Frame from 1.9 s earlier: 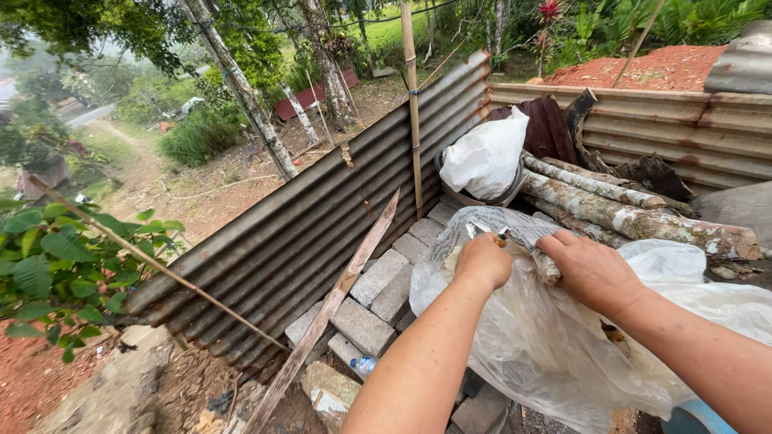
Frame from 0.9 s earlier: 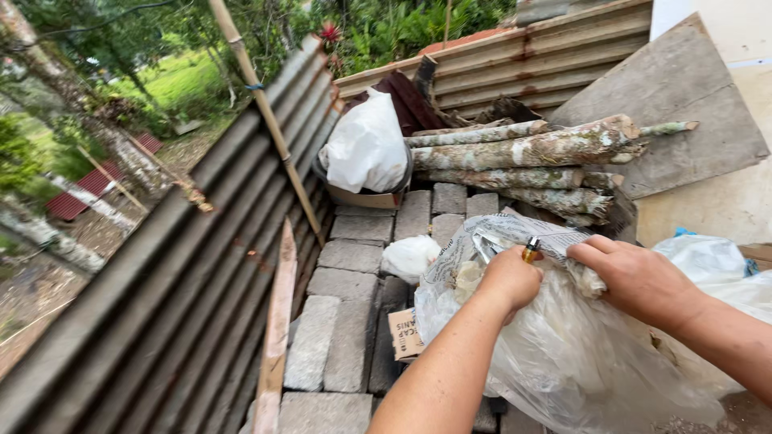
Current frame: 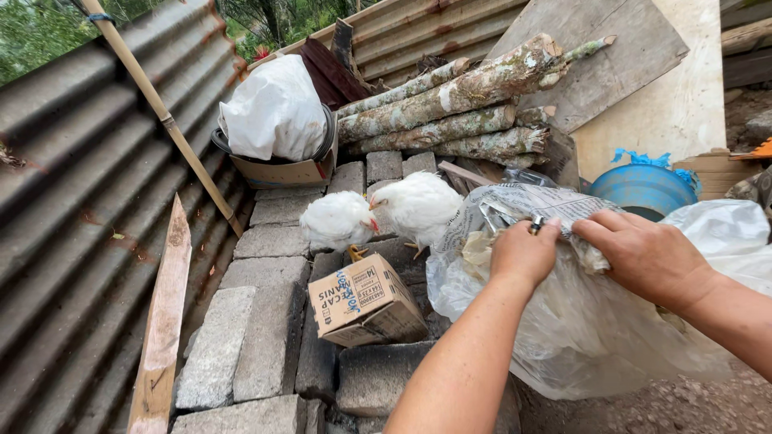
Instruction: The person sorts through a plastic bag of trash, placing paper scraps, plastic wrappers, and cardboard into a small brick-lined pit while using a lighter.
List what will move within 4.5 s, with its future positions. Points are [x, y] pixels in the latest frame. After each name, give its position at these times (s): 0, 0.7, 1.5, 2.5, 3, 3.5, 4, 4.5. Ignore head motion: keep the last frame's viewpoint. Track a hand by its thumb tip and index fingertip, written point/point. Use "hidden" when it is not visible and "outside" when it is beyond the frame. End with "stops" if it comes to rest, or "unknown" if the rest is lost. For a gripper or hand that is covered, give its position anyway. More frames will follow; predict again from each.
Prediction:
translucent plastic trash bag: [585, 295] [663, 346] [695, 429] [696, 427] [489, 354] stops
small orange lighter: [536, 225] [595, 260] [635, 397] [587, 410] [487, 395] [377, 360] [323, 322] [335, 328]
left hand: [558, 220]/[541, 236] [616, 272]/[602, 270] [653, 412]/[638, 398] [608, 422]/[592, 410] [514, 428]/[494, 392] [401, 369]/[393, 352] [334, 327]/[316, 311] [346, 332]/[334, 320]
right hand: [602, 262]/[572, 224] [694, 312]/[667, 269] [686, 426]/[653, 386] outside/[616, 429] [541, 430]/[506, 382] [411, 341]/[403, 306] [359, 280]/[360, 245] [370, 300]/[372, 269]

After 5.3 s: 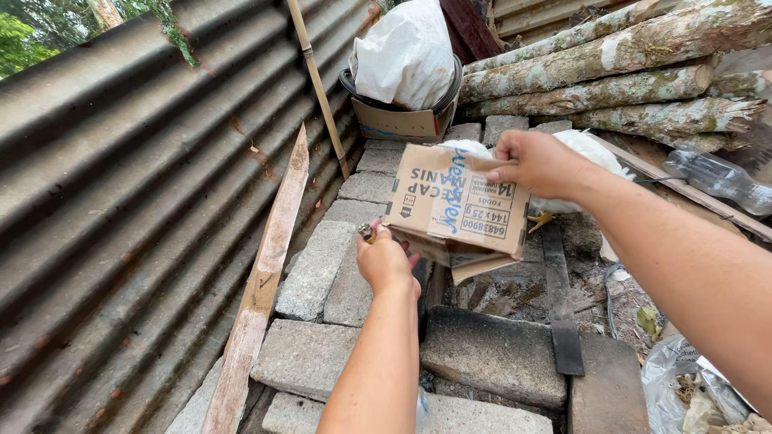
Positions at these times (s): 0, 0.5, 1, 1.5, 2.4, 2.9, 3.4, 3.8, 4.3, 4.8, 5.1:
small orange lighter: [365, 231] [420, 293] [440, 313] [433, 307] [424, 294] [433, 289] [418, 291] [466, 285] [482, 274] [474, 257] [462, 239]
torn Kecap Manis cardboard box: [458, 207] [446, 259] [455, 252] [457, 252] [451, 248] [448, 273] [451, 258] [485, 251] [502, 240] [502, 221] [489, 202]
left hand: [382, 227]/[381, 217] [436, 299]/[427, 291] [458, 314]/[448, 306] [448, 310]/[435, 302] [437, 293]/[425, 277] [443, 290]/[435, 274] [429, 285]/[419, 272] [478, 285]/[466, 273] [495, 269]/[480, 259] [488, 254]/[480, 244] [479, 235]/[471, 225]
right hand: [491, 180]/[509, 173] [498, 242]/[502, 241] [515, 261]/[532, 241] [525, 297]/[529, 260] [520, 293]/[531, 258] [487, 318]/[500, 294] [480, 313]/[505, 287] [520, 250]/[533, 249] [528, 235]/[534, 228] [521, 224]/[526, 217] [510, 204]/[514, 195]

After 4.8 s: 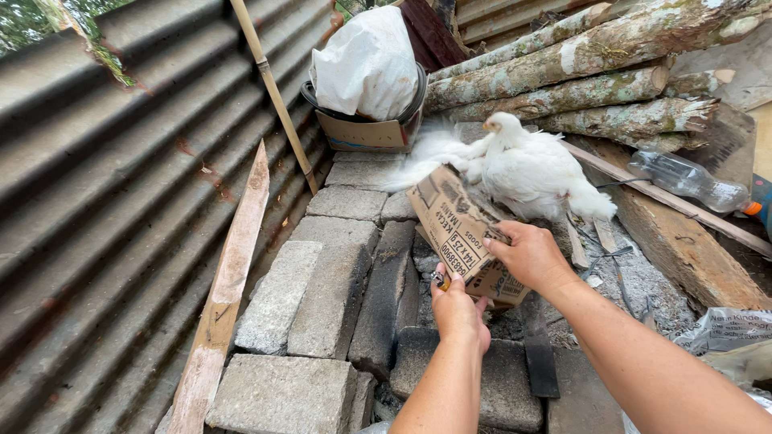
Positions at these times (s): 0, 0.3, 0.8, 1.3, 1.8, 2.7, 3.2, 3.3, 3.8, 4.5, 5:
small orange lighter: [439, 280] [426, 259] [425, 224] [421, 185] [408, 210] [368, 360] outside outside [473, 420] outside outside
torn Kecap Manis cardboard box: [468, 235] [454, 215] [459, 196] [452, 151] [444, 167] [407, 266] [410, 361] [409, 368] [407, 370] [415, 375] [415, 375]
left hand: [453, 276]/[445, 264] [443, 254]/[435, 243] [440, 222]/[428, 212] [434, 184]/[429, 174] [418, 209]/[410, 199] [384, 364]/[386, 357] outside outside outside/[492, 415] outside/[600, 414] outside/[679, 394]
right hand: [485, 243]/[490, 234] [473, 220]/[477, 210] [470, 194]/[471, 190] [488, 158]/[484, 154] [480, 172]/[474, 170] [418, 288]/[412, 287] outside outside outside/[530, 408] outside [770, 397]/[747, 397]

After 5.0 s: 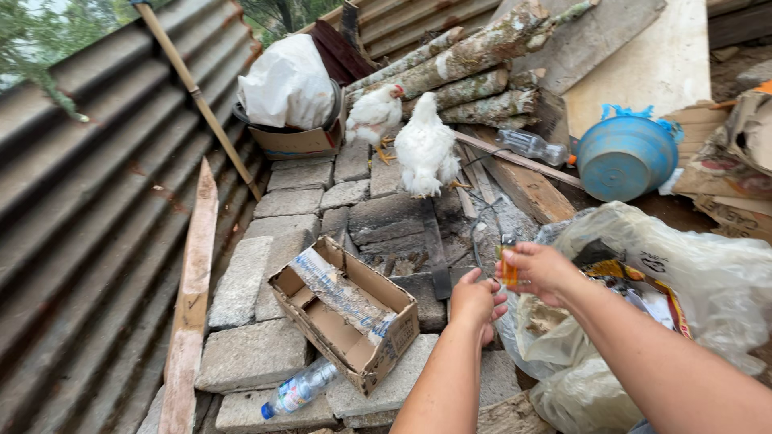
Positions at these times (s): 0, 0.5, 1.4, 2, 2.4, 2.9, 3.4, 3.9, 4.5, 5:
translucent plastic trash bag: [627, 313] [635, 317] [632, 321] [518, 285] stops
small orange lighter: [509, 264] [639, 251] [614, 275] [490, 273] [478, 278] [452, 273] [410, 261] [379, 252] [379, 256] [367, 244]
torn Kecap Manis cardboard box: [344, 311] [344, 311] [344, 311] [340, 313] [337, 318] [310, 289] [305, 239] [318, 248] [321, 250] [329, 252]
left hand: [492, 283]/[477, 270] [566, 308]/[548, 289] [561, 281]/[532, 281] [365, 332]/[381, 339] [360, 347]/[368, 346] [321, 316]/[314, 323] [319, 285]/[289, 276] [332, 288]/[314, 292] [369, 284]/[351, 272] [375, 267]/[364, 270]
right hand: [505, 254]/[501, 259] [628, 259]/[624, 256] [607, 288]/[599, 281] [484, 287]/[480, 281] [472, 294]/[468, 288] [447, 288]/[447, 282] [407, 269]/[404, 256] [378, 256]/[372, 246] [378, 263]/[378, 254] [371, 244]/[371, 255]

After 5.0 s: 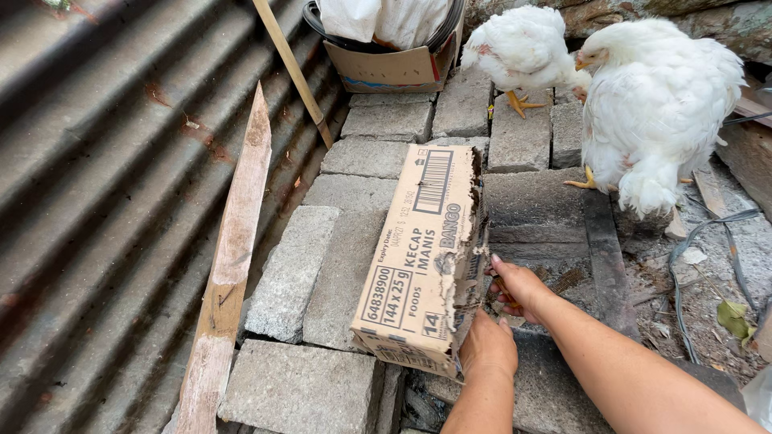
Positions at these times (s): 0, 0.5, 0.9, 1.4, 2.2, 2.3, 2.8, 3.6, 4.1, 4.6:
right hand: [493, 260]/[488, 274] [489, 268]/[487, 290] [484, 270]/[481, 294] [474, 284]/[468, 299] [472, 295]/[471, 305] [472, 295]/[471, 305] [476, 299]/[474, 306] [481, 302]/[478, 308] [483, 307]/[481, 311] [490, 271]/[487, 287]

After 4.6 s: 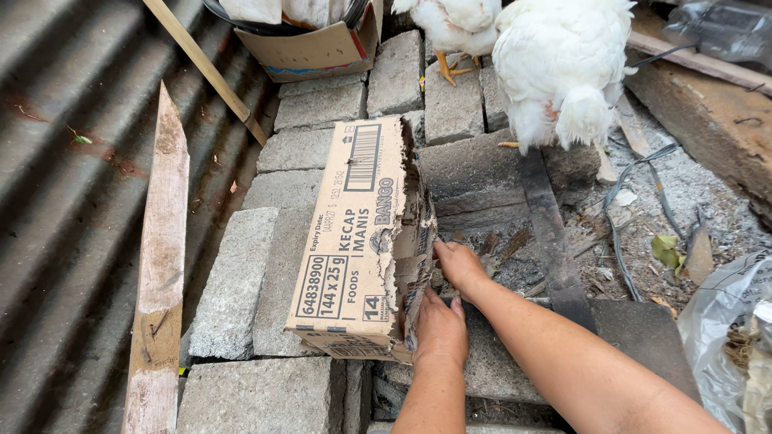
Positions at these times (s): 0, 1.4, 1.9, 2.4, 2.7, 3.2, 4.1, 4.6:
translucent plastic trash bag: [730, 344] [730, 344] outside outside outside outside outside outside
left hand: [454, 299]/[423, 287] outside outside outside outside outside outside outside/[707, 305]
right hand: [436, 243]/[437, 259] outside outside outside outside outside outside outside

